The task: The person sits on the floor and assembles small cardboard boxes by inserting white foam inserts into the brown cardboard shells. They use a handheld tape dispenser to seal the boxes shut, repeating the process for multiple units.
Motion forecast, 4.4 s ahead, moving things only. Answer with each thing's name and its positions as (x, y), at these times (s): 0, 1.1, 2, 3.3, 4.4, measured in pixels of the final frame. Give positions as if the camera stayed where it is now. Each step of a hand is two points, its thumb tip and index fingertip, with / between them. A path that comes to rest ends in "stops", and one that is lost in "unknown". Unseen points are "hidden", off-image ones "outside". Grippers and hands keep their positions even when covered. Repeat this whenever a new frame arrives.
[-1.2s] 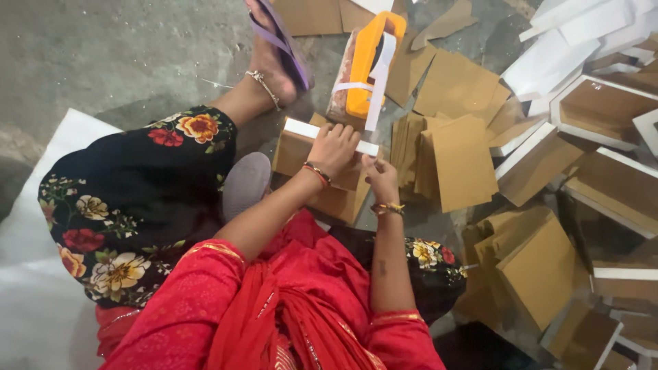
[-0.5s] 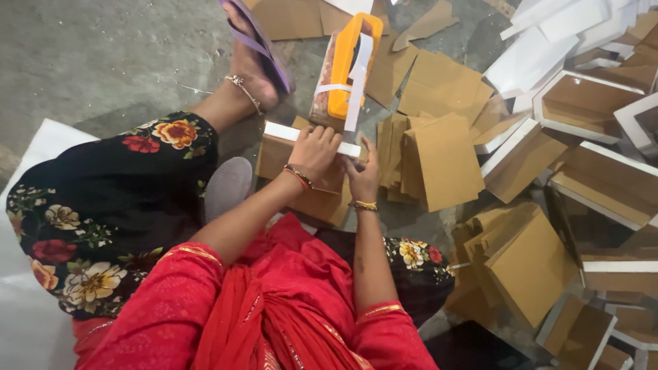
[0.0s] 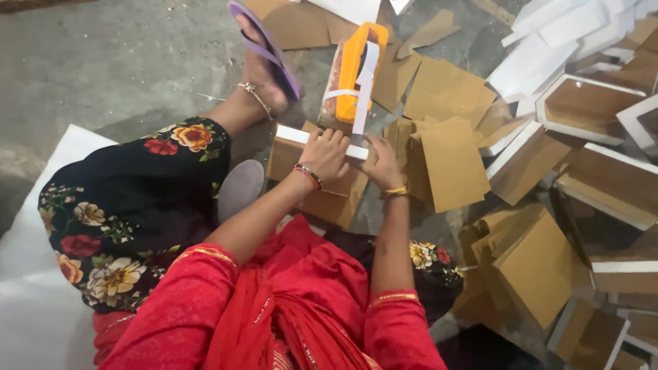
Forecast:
brown cardboard box shell with white edge: (314, 159) (315, 147) (314, 149) (311, 154) (315, 139)
white tape strip: (364, 95) (369, 77) (367, 81) (365, 83) (371, 77)
left hand: (344, 163)/(341, 147) (341, 128)/(340, 127) (344, 134)/(342, 126) (337, 135)/(337, 135) (346, 130)/(345, 117)
right hand: (354, 161)/(362, 137) (366, 101)/(364, 98) (352, 120)/(358, 107) (357, 122)/(376, 105) (377, 91)/(372, 93)

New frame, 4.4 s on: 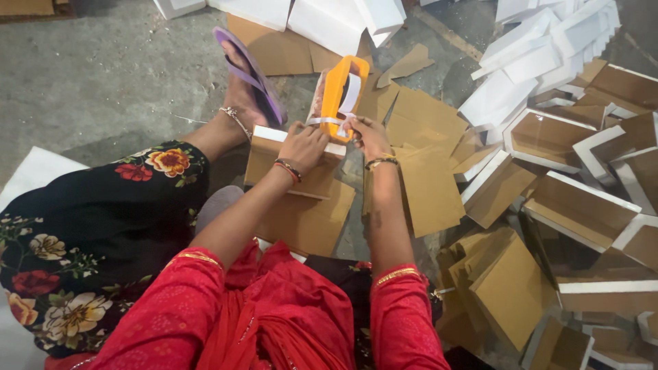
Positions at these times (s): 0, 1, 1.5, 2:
brown cardboard box shell with white edge: (293, 162) (293, 164) (293, 173) (292, 194)
white tape strip: (347, 106) (344, 105) (345, 102) (340, 94)
left hand: (324, 155)/(323, 143) (320, 146)/(321, 142) (322, 158)/(321, 157) (313, 202)/(322, 193)
right hand: (353, 119)/(348, 121) (331, 139)/(344, 124) (339, 135)/(346, 121) (371, 174)/(369, 166)

